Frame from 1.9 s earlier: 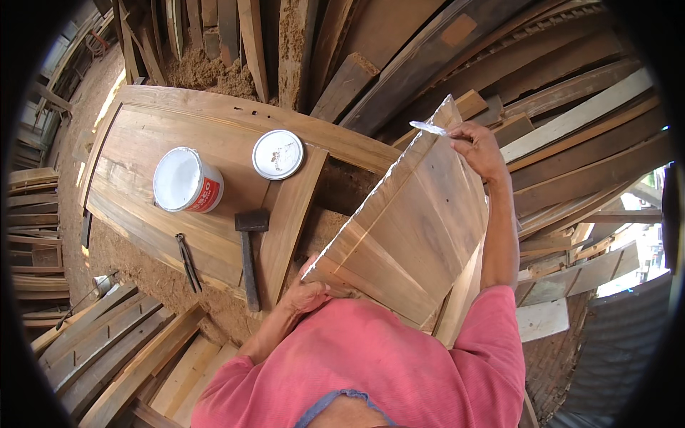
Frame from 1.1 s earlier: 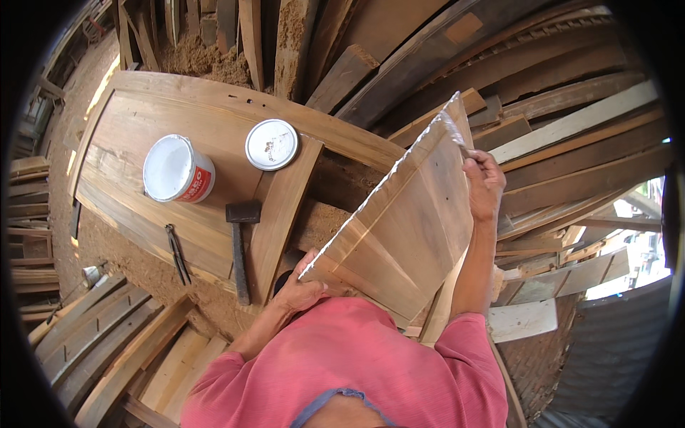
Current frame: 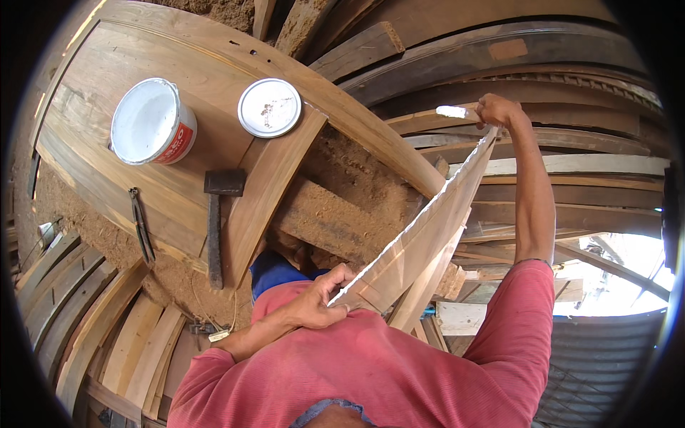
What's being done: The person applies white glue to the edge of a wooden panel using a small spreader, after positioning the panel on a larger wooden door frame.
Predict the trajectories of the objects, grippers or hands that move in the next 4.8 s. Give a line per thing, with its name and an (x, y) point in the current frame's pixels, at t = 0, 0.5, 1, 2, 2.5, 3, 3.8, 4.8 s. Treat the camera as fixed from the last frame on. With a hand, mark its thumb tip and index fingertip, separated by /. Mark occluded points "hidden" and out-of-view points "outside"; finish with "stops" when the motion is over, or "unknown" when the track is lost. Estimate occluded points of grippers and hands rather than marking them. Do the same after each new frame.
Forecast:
square wooden panel: (426, 238) (422, 236) (423, 226) (410, 222) (404, 220) (401, 219) (379, 207) (368, 208)
small flat glue spreader: (459, 113) (450, 129) (485, 132) (446, 164) (442, 182) (492, 228) (426, 275) (437, 271)
left hand: (348, 310)/(357, 287) (343, 303)/(351, 282) (337, 288)/(344, 268) (322, 277)/(330, 245) (316, 271)/(317, 232) (298, 256)/(304, 222) (279, 231)/(282, 204) (281, 233)/(284, 209)
right hand: (482, 119)/(484, 119) (471, 122)/(475, 129) (496, 149)/(474, 138) (459, 192)/(458, 189) (445, 212)/(451, 204) (474, 237)/(477, 234) (419, 276)/(410, 278) (428, 268)/(417, 271)

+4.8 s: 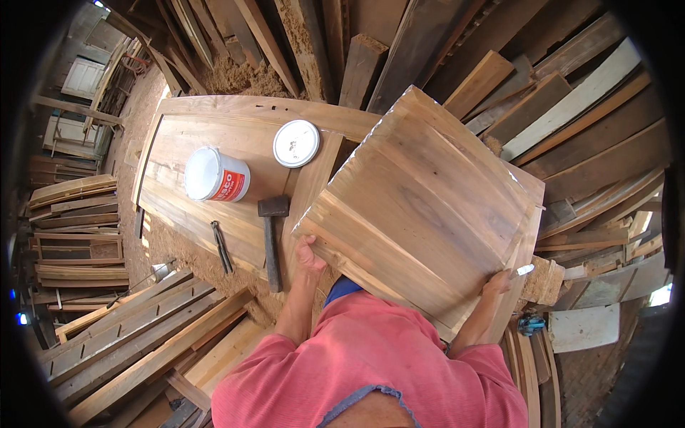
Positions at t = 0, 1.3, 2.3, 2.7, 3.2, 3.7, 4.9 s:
square wooden panel: (412, 209) (408, 195) (386, 169) (384, 168) (409, 178) (408, 197) (430, 200)
small flat glue spreader: (521, 271) (513, 266) (206, 172) (204, 175) (253, 144) (515, 267) (473, 281)
left hand: (313, 239)/(319, 221) (308, 194)/(310, 190) (310, 207)/(319, 197) (310, 208)/(320, 198) (310, 205)/(317, 205) (294, 192)/(303, 194) (473, 136)/(462, 132)
right hand: (510, 268)/(501, 274) (500, 259)/(497, 268) (212, 167)/(214, 167) (208, 173)/(210, 167) (272, 156)/(273, 149) (503, 275)/(504, 273) (463, 284)/(457, 288)

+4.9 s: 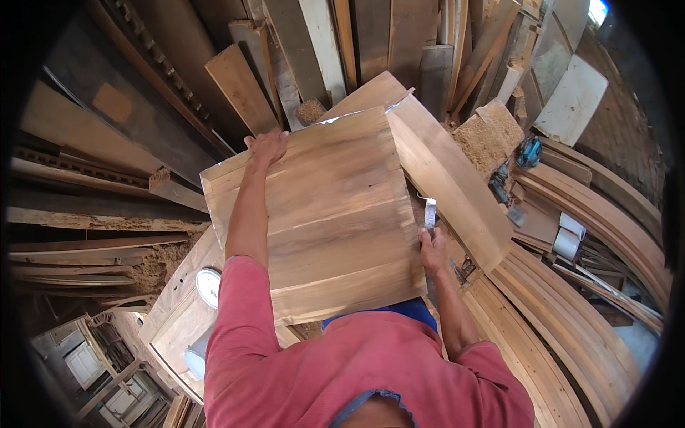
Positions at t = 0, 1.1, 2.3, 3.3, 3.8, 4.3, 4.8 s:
square wooden panel: (321, 214) (338, 216) stops
small flat glue spreader: (430, 216) (435, 165) (450, 139) (444, 130) (440, 124) (443, 117) (446, 162)
right hand: (424, 230)/(424, 236) (447, 181)/(441, 176) (455, 160)/(448, 154) (450, 146)/(449, 136) (448, 143)/(447, 133) (452, 132)/(446, 126) (454, 179)/(453, 171)

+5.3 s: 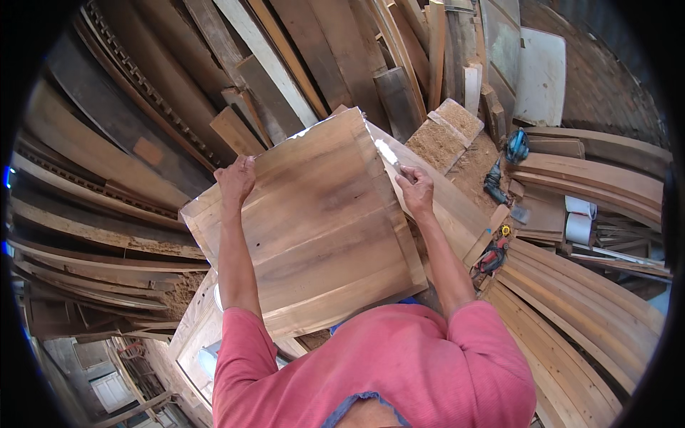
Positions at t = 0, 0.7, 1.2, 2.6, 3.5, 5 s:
small flat glue spreader: (390, 157) (394, 181) (392, 148) (416, 191) (403, 177) (400, 208)
right hand: (398, 179)/(403, 170) (405, 192)/(405, 192) (404, 163)/(398, 164) (424, 210)/(425, 204) (413, 195)/(411, 189) (412, 228)/(411, 221)

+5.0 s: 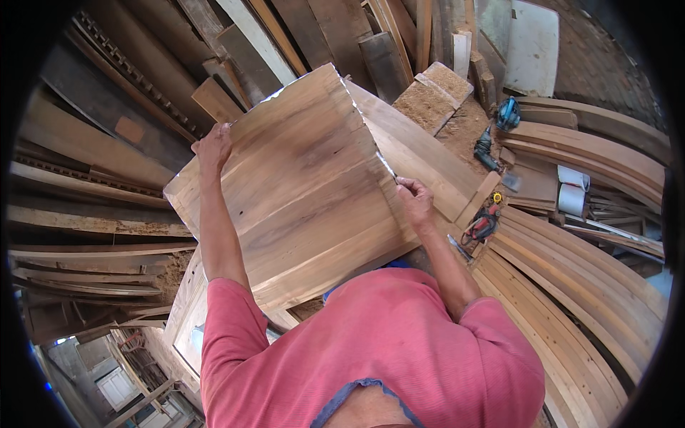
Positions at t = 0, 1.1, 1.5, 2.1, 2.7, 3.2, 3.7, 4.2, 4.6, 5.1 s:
small flat glue spreader: (387, 167) (384, 160) (378, 158) (364, 120) (344, 83) (356, 104) (351, 90) (401, 197) (401, 198) (418, 196)
left hand: (226, 126)/(223, 128) (215, 135)/(213, 138) (216, 133)/(215, 136) (217, 134)/(215, 137) (219, 131)/(217, 134) (220, 133)/(219, 138) (226, 128)/(224, 130) (222, 126)/(219, 128) stops
right hand: (400, 187)/(399, 180) (396, 168)/(396, 166) (386, 167)/(387, 158) (377, 129)/(375, 126) (351, 92)/(351, 87) (370, 117)/(367, 113) (376, 98)/(368, 96) (409, 213)/(405, 208) (410, 216)/(408, 211) (420, 214)/(419, 206)

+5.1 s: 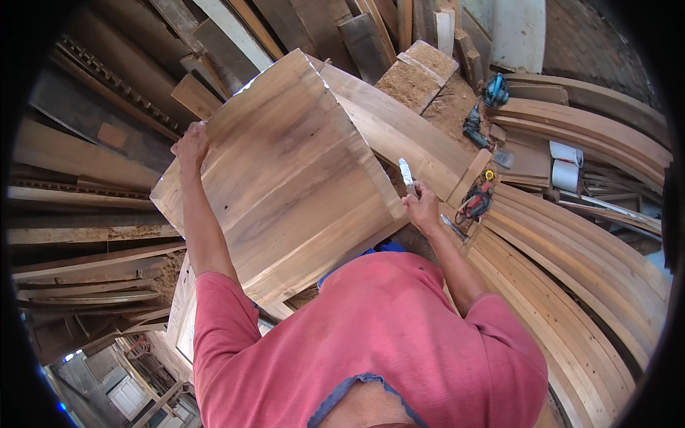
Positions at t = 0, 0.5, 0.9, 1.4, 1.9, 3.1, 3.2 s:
small flat glue spreader: (408, 177) (399, 196) (402, 196) (410, 204) (411, 215) (403, 173) (401, 165)
right hand: (411, 195)/(410, 186) (406, 211)/(406, 200) (404, 213)/(406, 205) (406, 223)/(412, 213) (411, 233)/(415, 224) (404, 185)/(398, 188) (401, 178)/(396, 180)

